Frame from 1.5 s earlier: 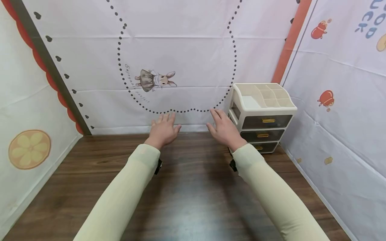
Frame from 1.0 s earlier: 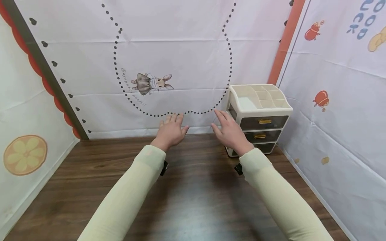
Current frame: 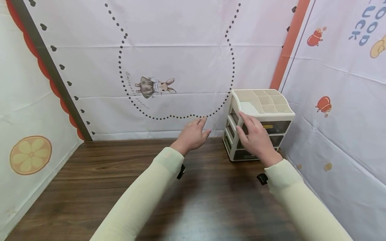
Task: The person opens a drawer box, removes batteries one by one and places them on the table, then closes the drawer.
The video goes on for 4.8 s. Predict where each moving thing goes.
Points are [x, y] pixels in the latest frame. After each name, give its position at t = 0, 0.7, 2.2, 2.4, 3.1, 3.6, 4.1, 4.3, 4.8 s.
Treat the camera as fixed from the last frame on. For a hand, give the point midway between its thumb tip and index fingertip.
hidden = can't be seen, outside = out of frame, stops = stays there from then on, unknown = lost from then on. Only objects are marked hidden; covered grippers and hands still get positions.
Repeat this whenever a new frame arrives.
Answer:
cream three-drawer organizer box: [261, 119] [261, 119] [261, 119] [259, 121] [257, 122] [250, 123] [239, 123] [234, 123] [221, 124]
translucent drawer with gold handle: [268, 127] [268, 127] [268, 127] [264, 126] [262, 126] [254, 128] [243, 129] [237, 129] [223, 129]
left hand: [206, 123] [219, 123] [238, 121] [240, 121] [237, 124] [229, 125] [217, 125] [211, 125] [196, 126]
right hand: [237, 119] [257, 118] [293, 118] [289, 119] [287, 121] [278, 123] [266, 125] [260, 125] [245, 126]

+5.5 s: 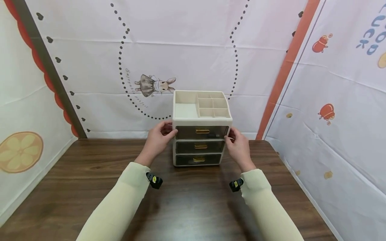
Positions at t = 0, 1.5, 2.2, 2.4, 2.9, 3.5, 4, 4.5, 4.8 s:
cream three-drawer organizer box: [201, 127] [183, 126] [182, 126] [180, 123] stops
translucent drawer with gold handle: [202, 132] [185, 131] stops
left hand: [174, 126] [155, 116] stops
right hand: [224, 131] [207, 132] [207, 132] [207, 133] [209, 132] [185, 131] [178, 130] [178, 130] [178, 134]

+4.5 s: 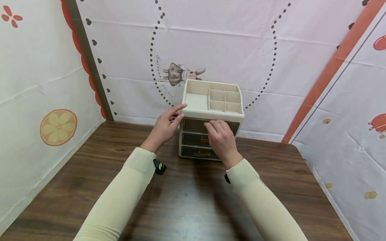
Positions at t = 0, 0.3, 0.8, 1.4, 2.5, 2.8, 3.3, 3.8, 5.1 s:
translucent drawer with gold handle: [210, 125] [211, 128] [210, 133] [211, 138] [211, 139] stops
green battery: hidden hidden hidden [217, 147] [217, 147] [217, 147] [217, 147] hidden [212, 140]
right hand: [206, 125] [205, 129] [205, 138] [205, 151] [205, 157] [205, 154] [204, 138] [206, 144] [210, 140]

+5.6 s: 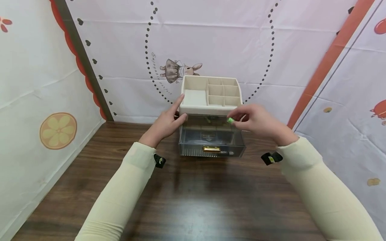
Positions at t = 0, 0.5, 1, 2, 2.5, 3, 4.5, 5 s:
green battery: [231, 121] [248, 117] [245, 134] hidden hidden hidden [241, 156] [241, 156]
right hand: [227, 122] [245, 119] [243, 135] unknown

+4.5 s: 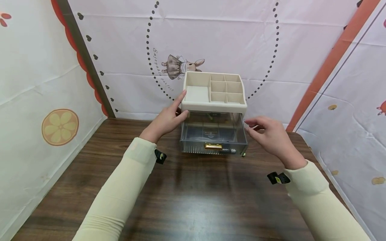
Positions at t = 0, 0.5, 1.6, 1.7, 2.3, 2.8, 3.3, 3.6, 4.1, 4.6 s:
blue and black battery: hidden hidden hidden hidden hidden hidden [216, 134] [221, 127] [232, 121] [245, 121]
right hand: [244, 126] [234, 124] [217, 139] [217, 140] [214, 142] [212, 142] [214, 135] [219, 129] [230, 123] [243, 123]

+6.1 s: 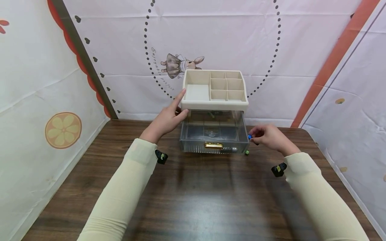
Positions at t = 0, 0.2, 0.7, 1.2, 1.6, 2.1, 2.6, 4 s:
blue and black battery: [250, 137] [250, 138] [251, 141] [249, 147] [250, 149] [249, 149] [252, 152] [252, 152]
right hand: [249, 139] [249, 140] [249, 143] [248, 147] [249, 149] [249, 149] [249, 142] [245, 124]

